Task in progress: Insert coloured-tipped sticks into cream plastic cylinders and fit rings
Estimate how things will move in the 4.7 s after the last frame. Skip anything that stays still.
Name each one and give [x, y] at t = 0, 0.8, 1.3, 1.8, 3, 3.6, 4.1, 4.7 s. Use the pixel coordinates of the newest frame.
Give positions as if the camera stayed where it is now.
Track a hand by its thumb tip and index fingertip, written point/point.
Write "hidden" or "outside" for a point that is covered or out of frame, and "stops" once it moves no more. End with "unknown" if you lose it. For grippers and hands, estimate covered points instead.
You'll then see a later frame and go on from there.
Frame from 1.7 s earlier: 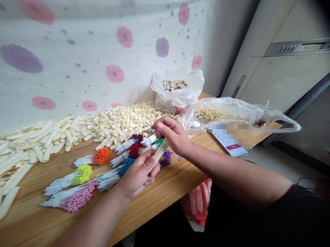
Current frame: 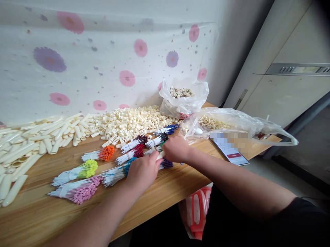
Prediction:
cream plastic cylinder: [160, 156] [165, 159] [166, 160] [160, 151] [92, 142] [96, 144] [119, 149] [120, 151]
orange-tipped stick: hidden hidden hidden hidden hidden [116, 155] [128, 148] [127, 153]
left hand: [160, 159]/[158, 161] [165, 162]/[163, 164] [164, 164]/[162, 164] [161, 157]/[157, 156] [92, 149]/[92, 147] [101, 148]/[100, 148] [128, 154]/[126, 157] [128, 155]/[127, 156]
right hand: [164, 153]/[168, 152] [167, 159]/[172, 157] [168, 161]/[173, 158] [165, 150]/[167, 149] [102, 155]/[104, 150] [127, 148]/[128, 149] [134, 148]/[130, 143] [129, 151]/[131, 153]

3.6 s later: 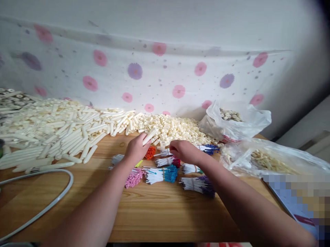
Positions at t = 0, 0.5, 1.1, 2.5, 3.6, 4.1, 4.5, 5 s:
cream plastic cylinder: [149, 138] [169, 150] [171, 152] [178, 156] [133, 129] [129, 131] [126, 132] [166, 153]
orange-tipped stick: [162, 154] [178, 152] [181, 158] [193, 157] hidden hidden hidden hidden
left hand: [152, 143]/[150, 142] [177, 158]/[172, 159] [179, 159]/[174, 159] [176, 159]/[177, 153] [143, 131]/[140, 133] unknown
right hand: [173, 151]/[172, 153] [184, 154]/[180, 148] [184, 156]/[184, 159] [196, 159]/[195, 159] [179, 153]/[175, 154] [135, 153]/[135, 154] [141, 154]/[141, 153] [176, 157]/[175, 159]

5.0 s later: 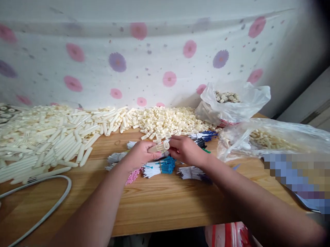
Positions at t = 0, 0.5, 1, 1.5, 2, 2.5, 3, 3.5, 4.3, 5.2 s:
cream plastic cylinder: [159, 147] [156, 142] [155, 149] [159, 155] [164, 155] [166, 149] [164, 146] [165, 146] [148, 141] [117, 137]
yellow-tipped stick: [161, 154] [169, 146] [175, 148] [186, 152] [178, 153] [177, 148] hidden hidden hidden hidden
left hand: [163, 154]/[161, 153] [167, 149]/[165, 153] [168, 151]/[168, 151] [168, 151]/[169, 152] [172, 155]/[170, 152] [167, 152]/[169, 144] [166, 149]/[165, 143] [166, 149]/[164, 142] [151, 138]/[152, 138] [109, 132]/[123, 141]
right hand: [170, 149]/[170, 152] [175, 145]/[171, 144] [181, 146]/[180, 148] [195, 163]/[193, 161] [181, 157]/[179, 155] [180, 150]/[178, 151] [180, 147]/[175, 150] [178, 147]/[177, 151] [182, 143]/[178, 143] [129, 159]/[132, 157]

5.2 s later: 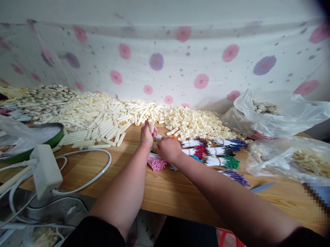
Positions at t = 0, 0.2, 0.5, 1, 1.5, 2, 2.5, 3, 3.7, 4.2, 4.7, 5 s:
cream plastic cylinder: [152, 126] [150, 126] [152, 126] [156, 128] [157, 129] [195, 142] [189, 140] [189, 141] [194, 152] [195, 151] [203, 148] [204, 147]
pink-tipped stick: hidden hidden hidden hidden hidden [189, 155] [205, 145] [208, 147] [238, 155] [231, 150] [220, 150] hidden
left hand: [146, 121]/[155, 131] [150, 123]/[155, 132] [152, 124]/[156, 133] [154, 123]/[159, 134] [155, 123]/[159, 134] [197, 146]/[190, 147] [201, 149]/[199, 151] [203, 151]/[200, 153] [204, 149]/[202, 152] [202, 151]/[200, 148] [206, 150]/[202, 144] [207, 149]/[201, 143]
right hand: [159, 148]/[159, 147] [158, 147]/[157, 147] [161, 152]/[160, 154] [159, 157]/[158, 158] [158, 155]/[157, 156] [201, 152]/[199, 156] [215, 147]/[209, 144] [212, 148]/[210, 149] [247, 163]/[243, 165] [235, 157]/[233, 154] [223, 153]/[222, 150] [224, 151]/[221, 150]

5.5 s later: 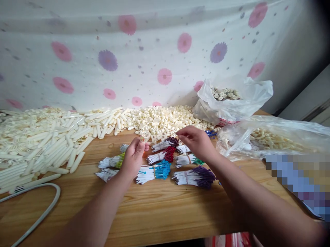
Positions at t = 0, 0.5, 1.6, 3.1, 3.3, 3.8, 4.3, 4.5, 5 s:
cream plastic cylinder: [141, 142] [160, 147] [149, 143] [156, 158] [159, 159] [159, 161] [162, 159] [165, 157] [165, 155]
maroon-tipped stick: hidden hidden [169, 150] [185, 162] [179, 161] [178, 158] [179, 158] hidden hidden
left hand: [145, 143]/[147, 146] [162, 149]/[164, 147] [159, 149]/[159, 148] [167, 154]/[165, 155] [169, 155]/[167, 157] [167, 158]/[165, 158] [168, 158]/[167, 156] [169, 162]/[169, 152] [168, 159]/[166, 152]
right hand: [178, 137]/[174, 137] [169, 139]/[168, 140] [182, 139]/[180, 142] [204, 177]/[198, 179] [193, 177]/[187, 174] [187, 167]/[181, 166] [187, 164]/[180, 164] [186, 160]/[179, 162] [181, 155]/[178, 159]

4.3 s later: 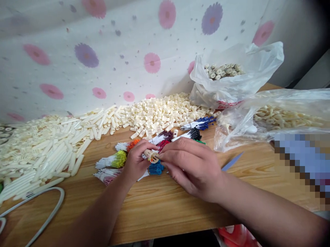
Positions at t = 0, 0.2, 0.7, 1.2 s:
left hand: [158, 154]/[158, 152] [156, 159]/[159, 148] [154, 156]/[155, 148] [153, 154]/[151, 147]
right hand: [168, 163]/[159, 164] [168, 157]/[161, 160] [164, 152]/[161, 156] [163, 152]/[157, 154]

